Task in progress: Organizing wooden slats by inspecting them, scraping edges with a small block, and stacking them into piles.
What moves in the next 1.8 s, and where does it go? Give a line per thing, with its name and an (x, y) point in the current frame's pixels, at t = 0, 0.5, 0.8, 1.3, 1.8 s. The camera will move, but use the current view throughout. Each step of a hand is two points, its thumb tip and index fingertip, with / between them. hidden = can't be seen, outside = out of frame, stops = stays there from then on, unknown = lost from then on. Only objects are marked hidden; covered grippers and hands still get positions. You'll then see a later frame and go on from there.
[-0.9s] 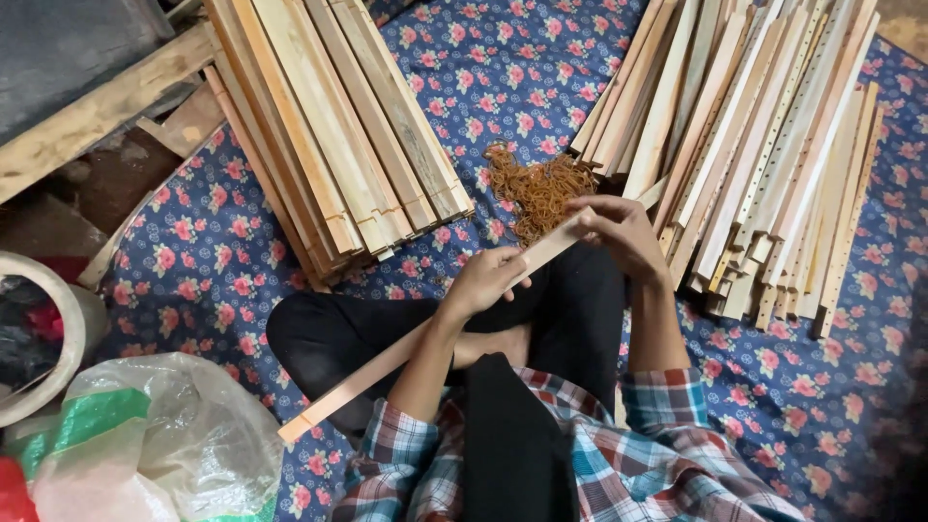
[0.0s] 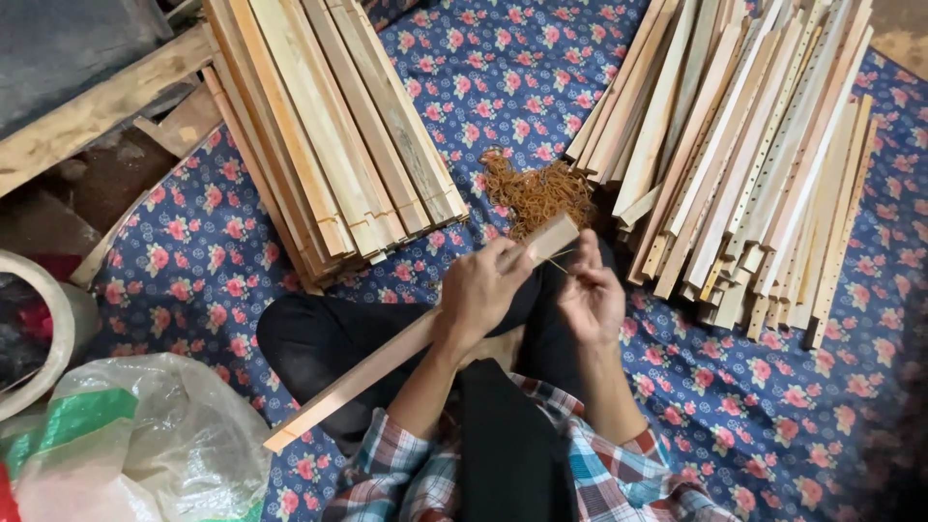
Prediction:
long pale wooden slat: (423, 332) (352, 361) (284, 240) (410, 159) (481, 177)
thin brown rubber band: (557, 264) (537, 300) (526, 326) hidden hidden
left hand: (535, 258)/(517, 258) (521, 309)/(512, 312) (518, 321)/(489, 311) (510, 316)/(508, 306) (519, 275)/(497, 240)
right hand: (587, 270)/(593, 231) (543, 299)/(543, 277) (524, 345)/(522, 345) (487, 340)/(501, 348) (497, 318)/(491, 313)

